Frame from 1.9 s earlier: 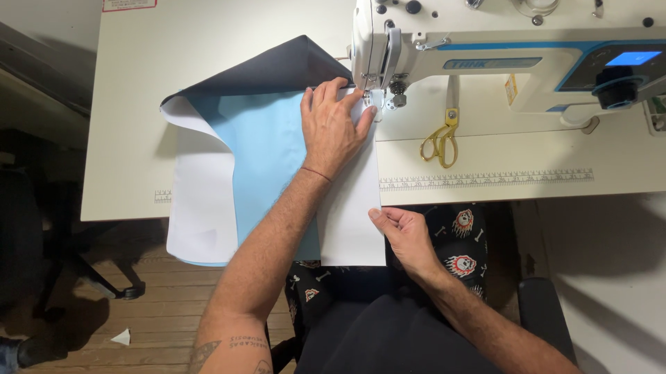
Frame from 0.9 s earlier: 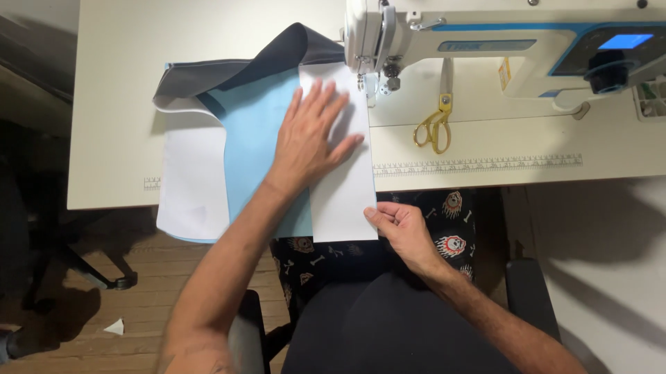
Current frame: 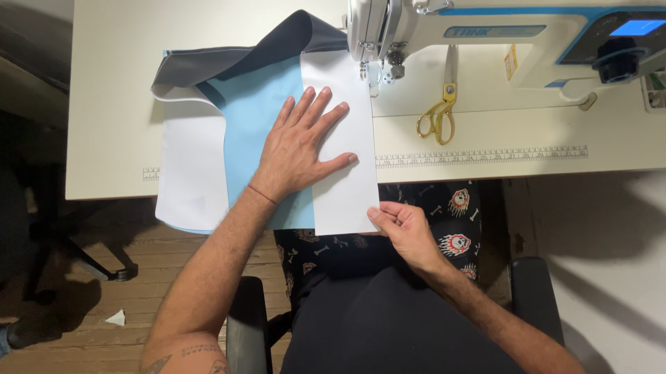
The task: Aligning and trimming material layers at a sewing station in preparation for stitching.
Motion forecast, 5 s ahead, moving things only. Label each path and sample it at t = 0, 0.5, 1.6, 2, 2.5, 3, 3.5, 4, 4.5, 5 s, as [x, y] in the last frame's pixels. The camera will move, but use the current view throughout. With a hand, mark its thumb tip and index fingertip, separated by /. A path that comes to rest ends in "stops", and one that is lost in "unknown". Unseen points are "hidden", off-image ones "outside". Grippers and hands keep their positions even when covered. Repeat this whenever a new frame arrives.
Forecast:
blue, white and black fabric piece: [265, 130] [264, 124] [265, 105] [267, 104] [268, 99] [269, 96] [268, 95] [264, 87] [264, 69] [264, 73]
left hand: [357, 159]/[347, 105] [356, 147]/[346, 94] [358, 119]/[352, 65] [375, 97]/[358, 54] [378, 107]/[350, 55] [377, 108]/[351, 54] [378, 108]/[350, 51] [376, 100]/[355, 35] [372, 88]/[351, 18] [334, 130]/[322, 79]
right hand: [366, 210]/[361, 204] [365, 200]/[359, 196] [370, 181]/[362, 192] [372, 182]/[364, 192] [375, 176]/[366, 194] [392, 178]/[390, 203] [365, 202]/[371, 168] [354, 219]/[370, 160] [346, 213]/[366, 145] [350, 206]/[369, 137]

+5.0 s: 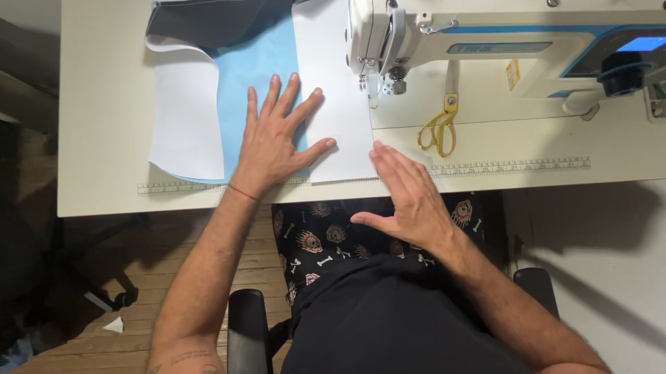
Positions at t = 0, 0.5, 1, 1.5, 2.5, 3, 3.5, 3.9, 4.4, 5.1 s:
blue, white and black fabric piece: [259, 85] [257, 81] [254, 72] [252, 62] [250, 30] [249, 25] [246, 18] [248, 25] [249, 30] [239, 30]
left hand: [333, 142]/[320, 89] [338, 146]/[322, 92] [334, 135]/[320, 78] [331, 117]/[317, 61] [328, 85]/[315, 30] [327, 71]/[313, 19] [325, 56]/[309, 5] [326, 65]/[312, 13] [326, 72]/[311, 20] [319, 73]/[302, 24]
right hand: [350, 220]/[369, 151] [354, 224]/[364, 159] [345, 213]/[366, 144] [338, 207]/[364, 127] [357, 177]/[383, 101] [509, 137]/[560, 98] [506, 150]/[553, 105] [508, 150]/[545, 108] [505, 160]/[579, 112] [503, 166]/[522, 154]

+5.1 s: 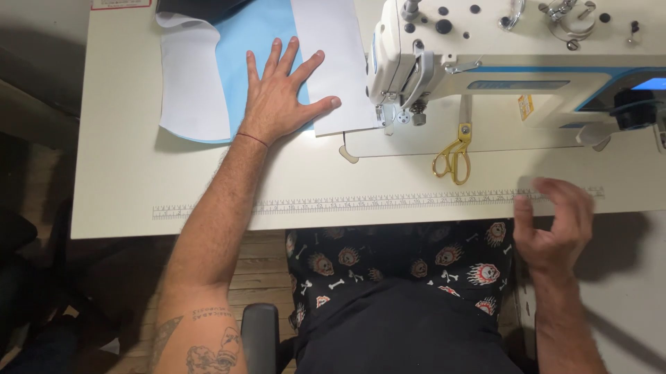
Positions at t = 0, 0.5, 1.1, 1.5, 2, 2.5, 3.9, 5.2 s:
blue, white and black fabric piece: [262, 60] [210, 115] [168, 135] [167, 130] [166, 127] [159, 133] [210, 206] outside
gold-handled scissors: [460, 142] [468, 144] [462, 191] [346, 195] [325, 176] [451, 181] hidden hidden
left hand: [337, 102]/[322, 55] [303, 133]/[272, 91] [294, 196]/[270, 150] [283, 176]/[280, 165] [283, 176]/[282, 170] [264, 169]/[276, 151] [90, 289]/[97, 293] [375, 350]/[255, 362]
right hand: [522, 196]/[540, 185] [448, 165]/[469, 171] [452, 219]/[462, 217] [356, 186]/[368, 240] [327, 182]/[351, 217] [450, 211]/[468, 204] [250, 258]/[239, 206] [480, 294]/[464, 235]

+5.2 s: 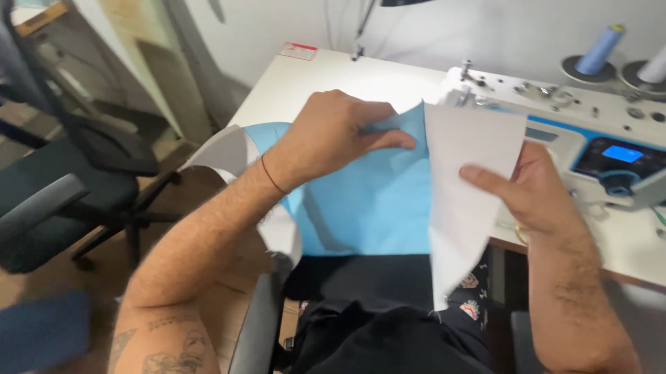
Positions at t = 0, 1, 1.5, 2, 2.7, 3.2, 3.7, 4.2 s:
blue, white and black fabric piece: [369, 197] [420, 232] [433, 226] [436, 228] [417, 230] [399, 205] [384, 184] [360, 192]
left hand: [411, 146]/[359, 134] [469, 184]/[450, 176] [460, 194]/[422, 193] [465, 192]/[438, 195] [453, 170]/[438, 179] [430, 123]/[403, 142] [416, 98]/[380, 126] [368, 73]/[316, 101]
right hand: [466, 167]/[464, 142] [524, 174]/[510, 157] [535, 184]/[534, 170] [537, 175]/[530, 160] [494, 168]/[492, 167] [480, 254]/[476, 263] [453, 227]/[463, 206] [449, 212]/[446, 200]

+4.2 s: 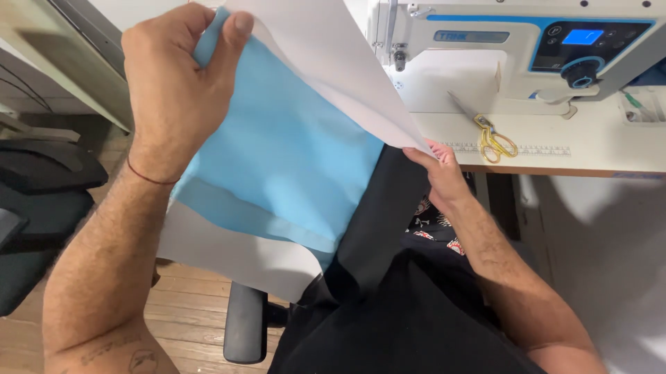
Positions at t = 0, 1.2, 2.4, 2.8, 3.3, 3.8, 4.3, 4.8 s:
blue, white and black fabric piece: [293, 156] [300, 174] [298, 181] [290, 191] [300, 186] [280, 200] [180, 240] [275, 222]
left hand: [241, 9]/[183, 64] [223, 84]/[213, 111] [173, 152]/[187, 170] [184, 142]/[195, 160] [216, 108]/[221, 128] [152, 147]/[165, 160] [70, 141]/[85, 167] [251, 181]/[242, 173]
right hand: [403, 149]/[400, 136] [404, 161]/[397, 148] [401, 125]/[399, 135] [391, 164]/[377, 170] [390, 165]/[368, 173] [376, 163]/[358, 164] [340, 202]/[311, 231] [327, 164]/[320, 159]

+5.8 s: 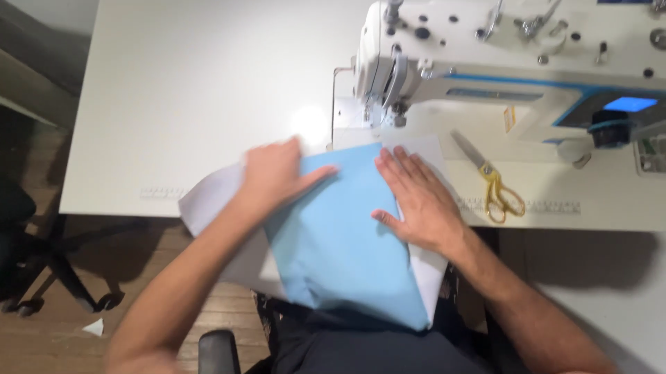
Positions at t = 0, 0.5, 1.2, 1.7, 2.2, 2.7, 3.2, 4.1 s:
blue, white and black fabric piece: [333, 229] [291, 203] [307, 203] [309, 201] [312, 203] [311, 205] [308, 204] [305, 199]
left hand: [332, 169]/[296, 155] [263, 126]/[204, 114] [368, 117]/[362, 111] [373, 118]/[364, 103] [370, 114]/[361, 98] [370, 113]/[360, 96] [341, 71]/[341, 56] [350, 193]/[347, 147]
right hand: [371, 216]/[376, 162] [350, 194]/[367, 143] [341, 206]/[368, 149] [341, 205]/[367, 148] [342, 203]/[369, 147] [341, 204]/[367, 147] [342, 202]/[367, 146] [356, 187]/[371, 145]

